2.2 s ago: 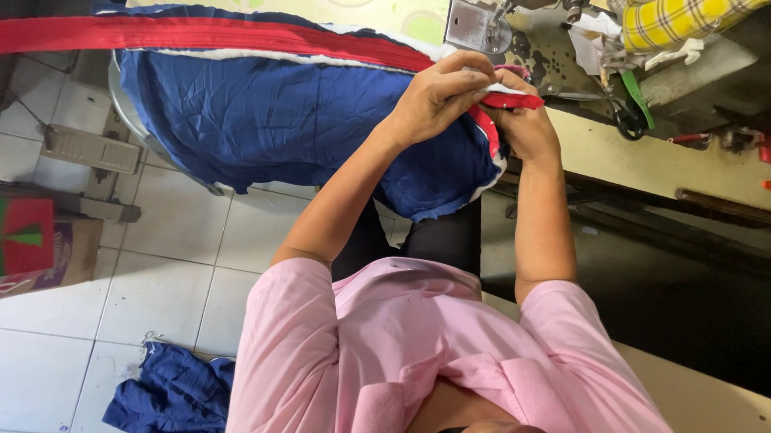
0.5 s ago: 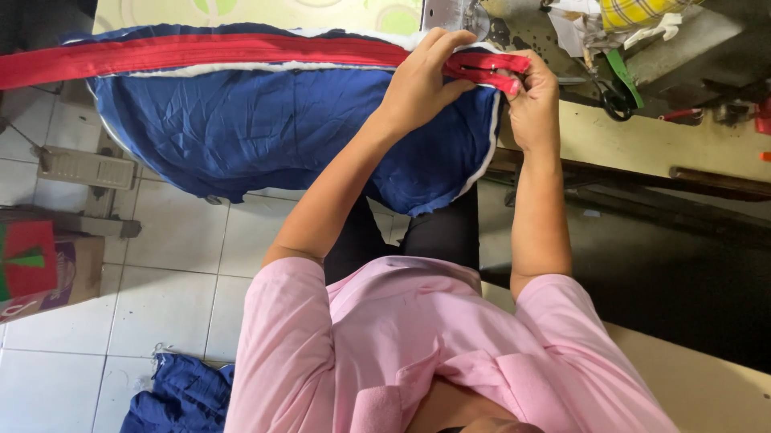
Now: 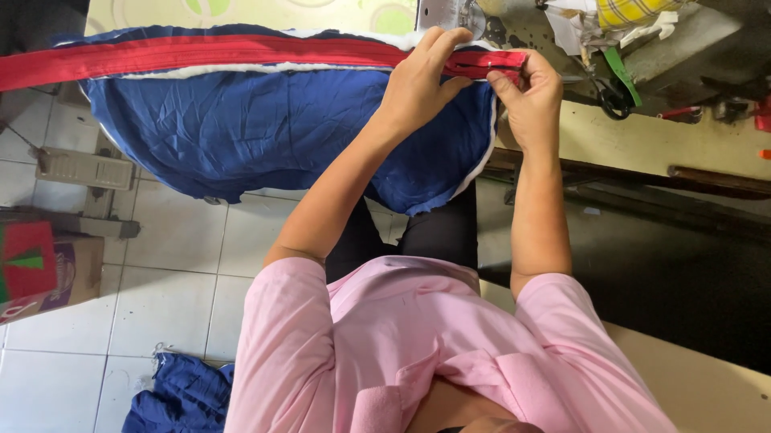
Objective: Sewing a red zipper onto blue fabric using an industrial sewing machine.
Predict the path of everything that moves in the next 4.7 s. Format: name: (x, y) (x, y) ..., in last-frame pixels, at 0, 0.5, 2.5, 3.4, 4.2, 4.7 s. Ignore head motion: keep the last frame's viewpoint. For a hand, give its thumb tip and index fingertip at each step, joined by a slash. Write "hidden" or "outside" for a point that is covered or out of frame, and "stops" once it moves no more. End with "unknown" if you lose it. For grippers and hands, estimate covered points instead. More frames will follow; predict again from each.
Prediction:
blue fabric with red zipper: (289, 118) (289, 117) (274, 81) (264, 77) (260, 79) (256, 79)
scissors with pink and black handles: (524, 77) (524, 77) (524, 77) (524, 77) (514, 82) (551, 77)
left hand: (467, 80)/(468, 39) (446, 84)/(451, 37) unknown
right hand: (487, 72)/(496, 59) (495, 62)/(503, 56) (478, 43)/(487, 47) (480, 42)/(481, 42) (488, 72)/(487, 47) (544, 60)/(537, 35)

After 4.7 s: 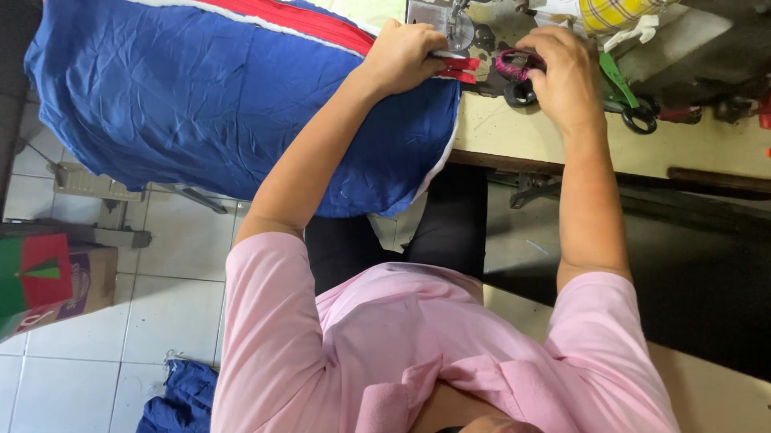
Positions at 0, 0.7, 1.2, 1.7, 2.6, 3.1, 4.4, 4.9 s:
scissors with pink and black handles: (540, 84) (555, 80) stops
left hand: (449, 62)/(440, 56) (443, 56)/(430, 55) (441, 57)/(431, 53) (442, 45)/(435, 34) (437, 54)/(431, 66) (447, 41)/(435, 59) (439, 24)/(429, 45) (440, 31)/(429, 46)
right hand: (531, 67)/(522, 43) (462, 35)/(458, 31) (503, 48)/(492, 29) (451, 52)/(456, 51) (453, 49)/(455, 48) (455, 42)/(462, 41) (457, 27)/(460, 28) (477, 49)/(457, 40)

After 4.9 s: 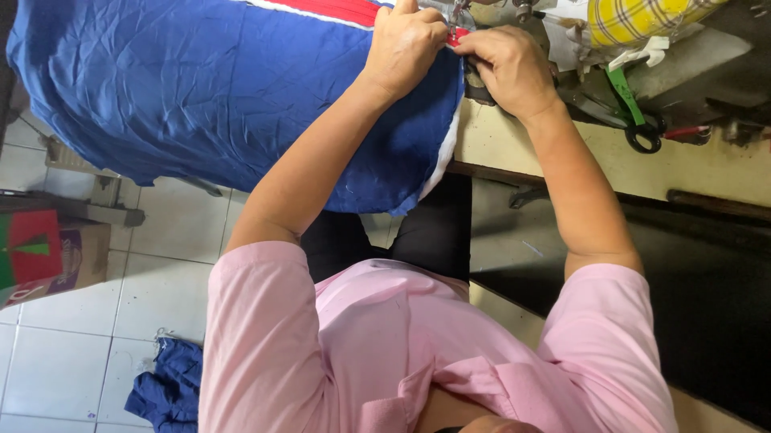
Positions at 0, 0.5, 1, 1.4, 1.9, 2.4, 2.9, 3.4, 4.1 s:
left hand: (440, 33)/(428, 49) (445, 29)/(429, 47) (452, 41)/(440, 48) (451, 42)/(436, 50) (449, 43)/(438, 49) (448, 42)/(440, 46) (449, 43)/(443, 42) (440, 43)/(441, 47) (486, 54)/(487, 38)
right hand: (478, 56)/(457, 46) (474, 61)/(457, 43) (471, 62)/(456, 46) (471, 67)/(457, 46) (477, 75)/(458, 46) (478, 74)/(457, 44) (477, 74)/(457, 44) (504, 40)/(530, 23) (450, 99)/(462, 100)

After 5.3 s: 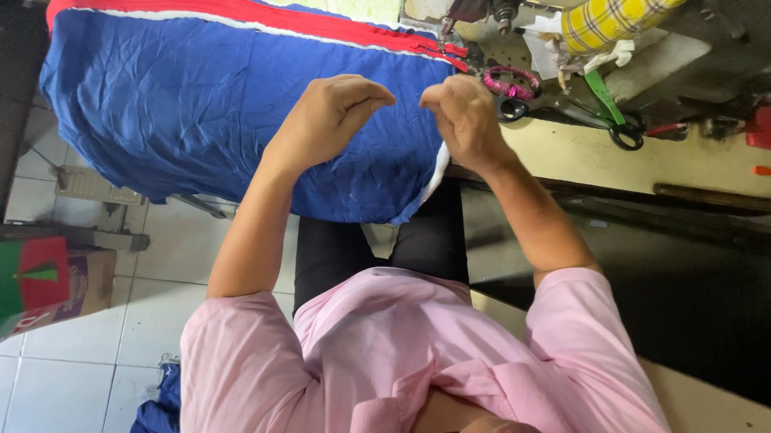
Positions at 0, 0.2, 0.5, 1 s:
left hand: (382, 98)/(393, 103) (380, 99)/(391, 103) (417, 104)/(428, 99) (462, 68)/(479, 58)
right hand: (429, 101)/(421, 109) (406, 170)/(396, 175) (385, 281)/(376, 290) (396, 311)/(387, 323)

